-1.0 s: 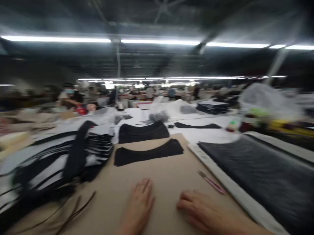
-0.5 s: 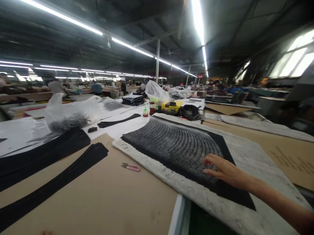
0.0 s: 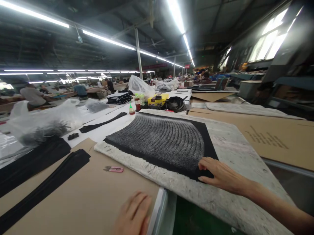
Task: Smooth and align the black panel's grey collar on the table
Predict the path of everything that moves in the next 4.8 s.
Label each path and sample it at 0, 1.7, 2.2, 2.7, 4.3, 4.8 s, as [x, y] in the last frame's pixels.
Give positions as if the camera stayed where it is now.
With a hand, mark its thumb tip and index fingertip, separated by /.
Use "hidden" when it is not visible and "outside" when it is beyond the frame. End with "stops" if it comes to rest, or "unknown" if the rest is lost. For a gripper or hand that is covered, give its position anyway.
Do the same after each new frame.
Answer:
black curved fabric panel with grey edge: [210, 150] hidden hidden [132, 149] outside outside
left hand: [154, 211]/[161, 196] [202, 186]/[197, 176] [200, 183]/[198, 176] [68, 185]/[101, 169] unknown

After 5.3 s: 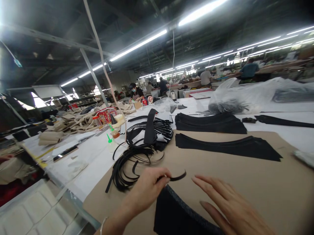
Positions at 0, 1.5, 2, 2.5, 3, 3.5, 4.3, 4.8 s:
thin black strip: [174, 178] outside outside outside [213, 231] [214, 232] outside outside
left hand: [170, 177]/[174, 182] outside outside [171, 196]/[172, 200] [169, 190]/[169, 194] stops

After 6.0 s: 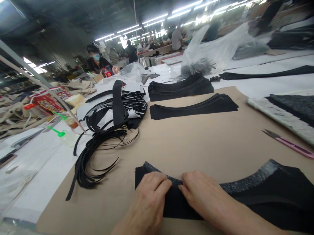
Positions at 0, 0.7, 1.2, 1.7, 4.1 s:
thin black strip: [206, 195] [207, 192] [204, 192] [208, 192] [214, 195]
left hand: [160, 189]/[173, 185] [172, 199]/[179, 186] [177, 205]/[185, 189] [198, 206]/[205, 192] [217, 201]/[229, 194]
right hand: [184, 183]/[185, 189] [209, 192]/[218, 203] [209, 189]/[214, 198] [212, 190]/[214, 194] [251, 191]/[254, 189]

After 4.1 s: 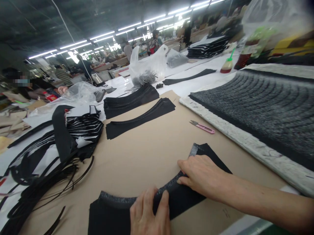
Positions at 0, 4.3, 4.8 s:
thin black strip: [158, 197] [153, 208] [153, 208]
left hand: [160, 203]/[167, 191] [140, 215]/[147, 204] unknown
right hand: [182, 179]/[185, 174] [194, 186]/[181, 177] [197, 181]/[186, 169]

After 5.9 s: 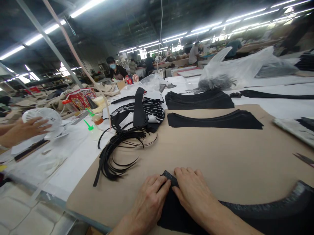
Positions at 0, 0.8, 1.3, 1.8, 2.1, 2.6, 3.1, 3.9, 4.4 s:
left hand: [163, 192]/[172, 182] [161, 191]/[169, 180] [162, 191]/[169, 180] [161, 174]/[167, 175] [162, 173]/[167, 176] [159, 177]/[167, 174] [155, 177]/[167, 177] [169, 186]/[180, 185] [173, 186]/[183, 190]
right hand: [178, 185]/[175, 179] [176, 182]/[172, 182] [174, 181]/[170, 182] [175, 184]/[168, 179] [175, 184]/[168, 180] [177, 188]/[167, 182] [176, 188]/[167, 182] [186, 193]/[184, 187] [187, 192]/[184, 192]

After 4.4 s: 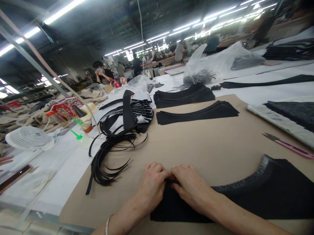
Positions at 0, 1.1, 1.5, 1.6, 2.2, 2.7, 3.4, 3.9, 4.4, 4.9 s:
black curved fabric panel with grey edge: [216, 202] [218, 202] [216, 202] [217, 202] [218, 203] [217, 203] [218, 205] [217, 204] [208, 202] [208, 201]
left hand: [162, 179]/[172, 181] [157, 197]/[170, 182] [172, 188]/[177, 178] [174, 189]/[182, 182] [174, 189]/[184, 189] [178, 189]/[188, 191] [172, 206]/[184, 193] [168, 200]/[177, 185] [165, 189]/[170, 179] [183, 195]/[192, 191]
right hand: [176, 183]/[173, 184] [179, 188]/[172, 187] [189, 190]/[185, 183] [190, 190]/[185, 183] [194, 191]/[192, 191] [196, 192]/[191, 194] [201, 200]/[192, 200] [200, 199]/[189, 199] [199, 197]/[194, 187] [201, 193]/[197, 190]

